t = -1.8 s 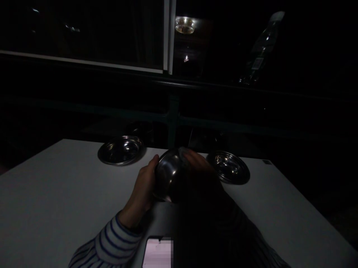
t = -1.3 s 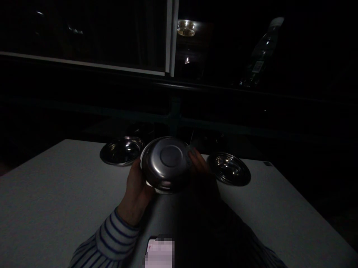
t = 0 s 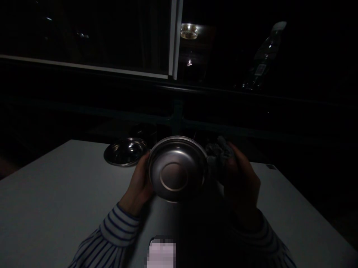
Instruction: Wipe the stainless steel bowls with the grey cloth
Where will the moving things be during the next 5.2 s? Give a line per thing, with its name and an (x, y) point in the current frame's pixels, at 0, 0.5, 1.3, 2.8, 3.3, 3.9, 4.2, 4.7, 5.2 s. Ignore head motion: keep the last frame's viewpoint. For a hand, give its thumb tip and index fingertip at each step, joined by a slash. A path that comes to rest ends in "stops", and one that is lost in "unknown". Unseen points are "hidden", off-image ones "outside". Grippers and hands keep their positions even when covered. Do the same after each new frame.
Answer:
stainless steel bowl: (178, 169) (177, 173) (191, 188) (185, 203) stops
grey cloth: (219, 155) (226, 158) (236, 203) (216, 202) (204, 184) (205, 181) (206, 177) (202, 171) (195, 178)
left hand: (154, 154)/(160, 153) (156, 157)/(163, 158) (186, 179)/(183, 191) (216, 201)/(214, 188) (201, 173)/(197, 177) (194, 169)/(193, 173) (198, 173)/(194, 166) (195, 172)/(190, 161) (198, 173)/(195, 168)
right hand: (228, 161)/(227, 142) (239, 158)/(235, 142) (245, 203)/(238, 187) (228, 192)/(218, 185) (204, 196)/(203, 171) (223, 178)/(216, 171) (224, 173)/(219, 166) (219, 179)/(216, 162) (201, 198)/(196, 175)

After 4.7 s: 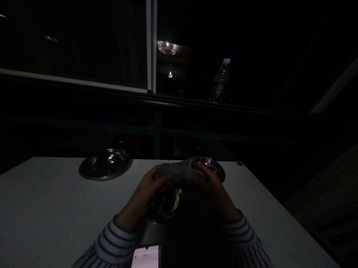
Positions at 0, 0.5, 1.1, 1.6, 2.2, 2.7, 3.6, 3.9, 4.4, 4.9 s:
grey cloth: (179, 173) (173, 179) (179, 170) (179, 171) (171, 181) (166, 178) (180, 178) (180, 177) (174, 188) (176, 180)
left hand: (172, 174)/(169, 165) (175, 174)/(173, 171) (180, 194)/(182, 173) (179, 195)/(187, 177) (153, 163)/(156, 160) (159, 164)/(173, 167) (176, 194)/(181, 186) (175, 191)/(181, 188) (151, 165)/(151, 167) (146, 167)/(145, 162)
right hand: (192, 177)/(191, 164) (178, 196)/(173, 177) (188, 178)/(184, 171) (187, 181)/(185, 175) (203, 176)/(197, 169) (174, 198)/(172, 179) (186, 179)/(180, 177) (185, 180)/(179, 177) (207, 169)/(205, 162) (208, 173)/(205, 163)

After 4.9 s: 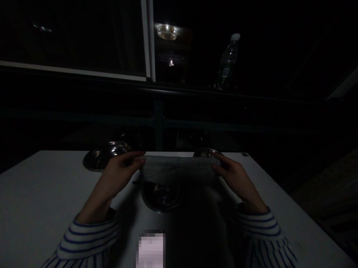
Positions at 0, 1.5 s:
left hand: (147, 158)/(146, 154) (174, 171)/(175, 164)
right hand: (212, 164)/(209, 154) (180, 186)/(173, 176)

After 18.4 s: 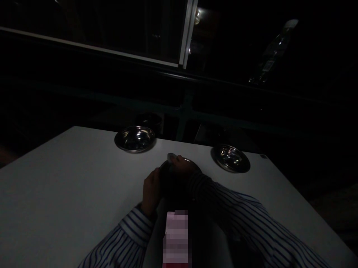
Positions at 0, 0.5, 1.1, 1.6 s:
grey cloth: (169, 164) (165, 164) (166, 168) (160, 165)
right hand: (169, 169)/(166, 160) (164, 169)/(163, 160) (169, 171)/(163, 163) (161, 172)/(155, 167)

